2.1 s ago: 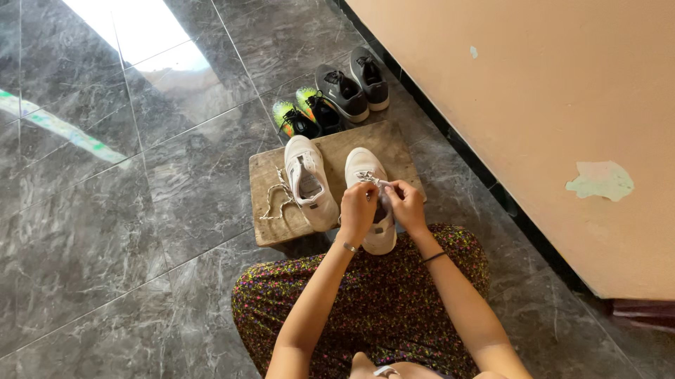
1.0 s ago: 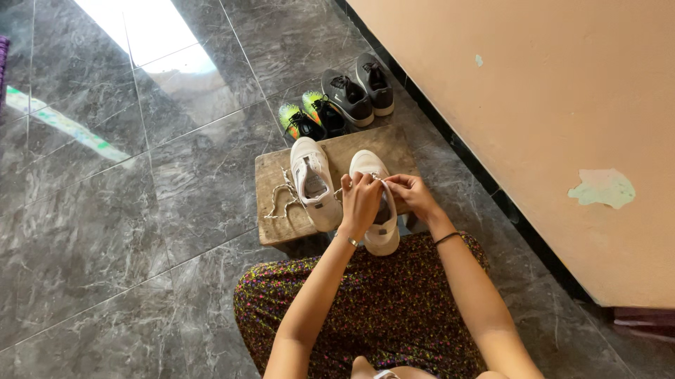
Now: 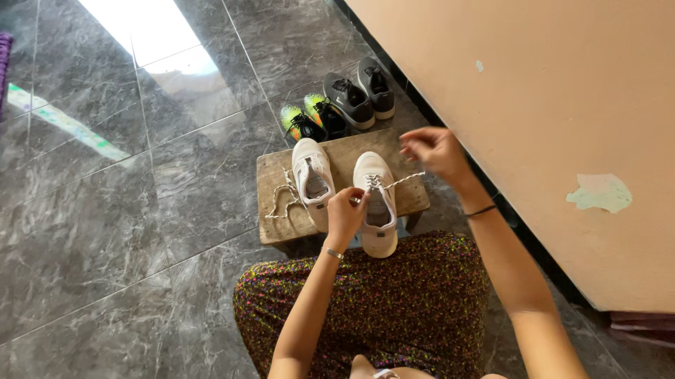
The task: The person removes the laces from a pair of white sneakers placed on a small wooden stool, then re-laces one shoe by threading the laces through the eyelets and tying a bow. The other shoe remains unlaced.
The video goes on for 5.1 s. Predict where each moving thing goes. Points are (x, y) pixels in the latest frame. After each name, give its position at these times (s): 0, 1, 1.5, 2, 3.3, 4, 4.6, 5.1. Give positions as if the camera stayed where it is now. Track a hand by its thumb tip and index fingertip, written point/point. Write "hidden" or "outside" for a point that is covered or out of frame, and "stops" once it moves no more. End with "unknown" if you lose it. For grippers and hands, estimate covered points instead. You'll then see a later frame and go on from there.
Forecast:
white patterned shoelace: (378, 185) (372, 183) (367, 184) (354, 198) (357, 187) (368, 185) stops
left hand: (367, 194)/(363, 193) (356, 197)/(362, 196) (356, 197)/(355, 196) (274, 231)/(269, 229) (333, 135)/(342, 129) (372, 196)/(371, 194) (376, 194)/(374, 194) (377, 197)/(374, 199)
right hand: (413, 144)/(406, 143) (362, 200)/(363, 198) (360, 207)/(357, 192) (361, 217)/(359, 186) (359, 201)/(364, 197) (380, 194)/(382, 193) stops

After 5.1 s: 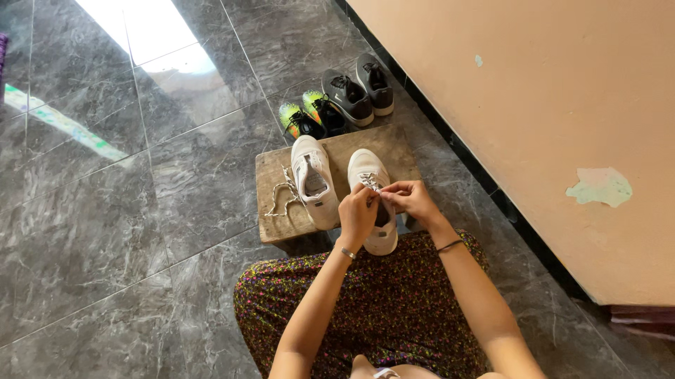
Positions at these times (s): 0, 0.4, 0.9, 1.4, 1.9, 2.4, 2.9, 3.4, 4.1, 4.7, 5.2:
left hand: (378, 195)/(375, 197) (377, 200)/(378, 195) (379, 200)/(378, 195) (383, 202)/(378, 198) (374, 197)/(375, 193) (379, 194)/(374, 192) (381, 195)/(382, 185) (383, 194)/(381, 187) (378, 199)/(382, 187) (370, 197)/(369, 196) (375, 192)/(373, 193)

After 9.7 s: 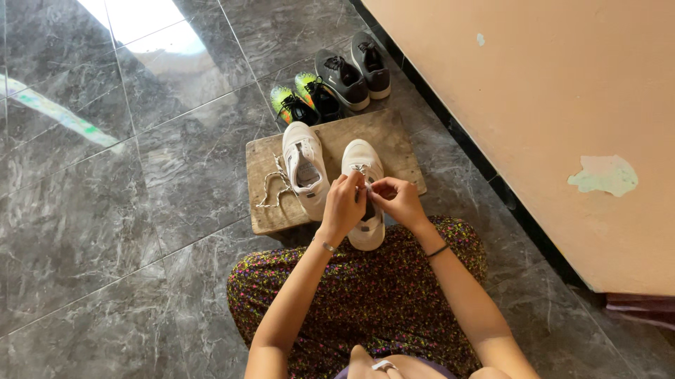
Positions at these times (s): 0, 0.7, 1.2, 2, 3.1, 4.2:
left hand: (364, 189)/(362, 181) (367, 192)/(361, 184) (366, 194)/(370, 186) (359, 198)/(358, 189) (368, 188)/(363, 191) (349, 186)/(348, 187)
right hand: (371, 194)/(372, 189) (376, 193)/(369, 186) (375, 192)/(373, 192) (371, 194)/(368, 195) (376, 190)/(373, 189) (365, 182)/(367, 177)

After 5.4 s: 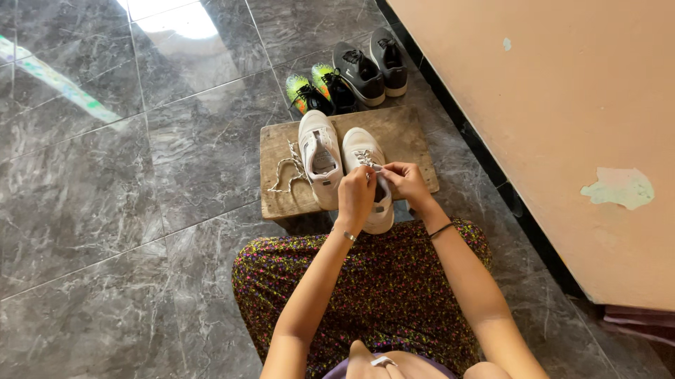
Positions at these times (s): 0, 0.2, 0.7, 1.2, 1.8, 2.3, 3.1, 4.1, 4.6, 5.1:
right hand: (383, 169)/(378, 170) (388, 168)/(381, 170) (385, 167)/(380, 167) (385, 171)/(380, 170) (384, 174)/(379, 167) (375, 170)/(374, 170) (378, 172)/(377, 165) (377, 167)/(373, 161) (374, 168)/(371, 168) (471, 87)/(464, 93)

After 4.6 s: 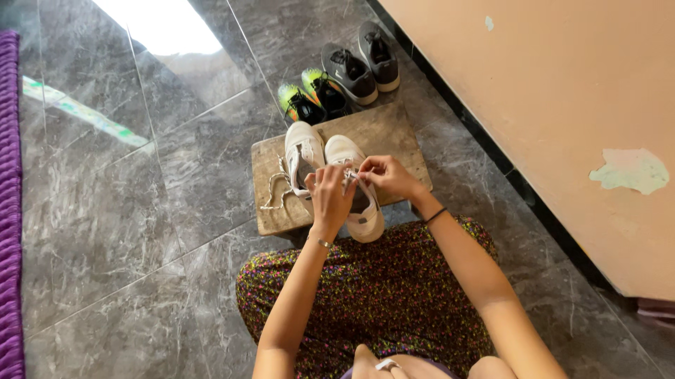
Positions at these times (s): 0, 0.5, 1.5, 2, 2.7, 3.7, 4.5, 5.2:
white patterned shoelace: (350, 173) (358, 168) (356, 153) (352, 152) (353, 151) (353, 153) (355, 162) (359, 162)
left hand: (356, 180)/(350, 169) (355, 187)/(352, 168) (352, 141)/(356, 124) (345, 119)/(330, 93) (350, 109)/(357, 105) (349, 111)/(354, 105) (352, 134)/(354, 125) (359, 152)/(358, 143)
right hand: (361, 174)/(359, 174) (449, 81)/(441, 88) (366, 98)/(363, 102) (354, 97)/(353, 95) (350, 97)/(349, 97) (357, 113)/(356, 110) outside (358, 120)/(356, 135)

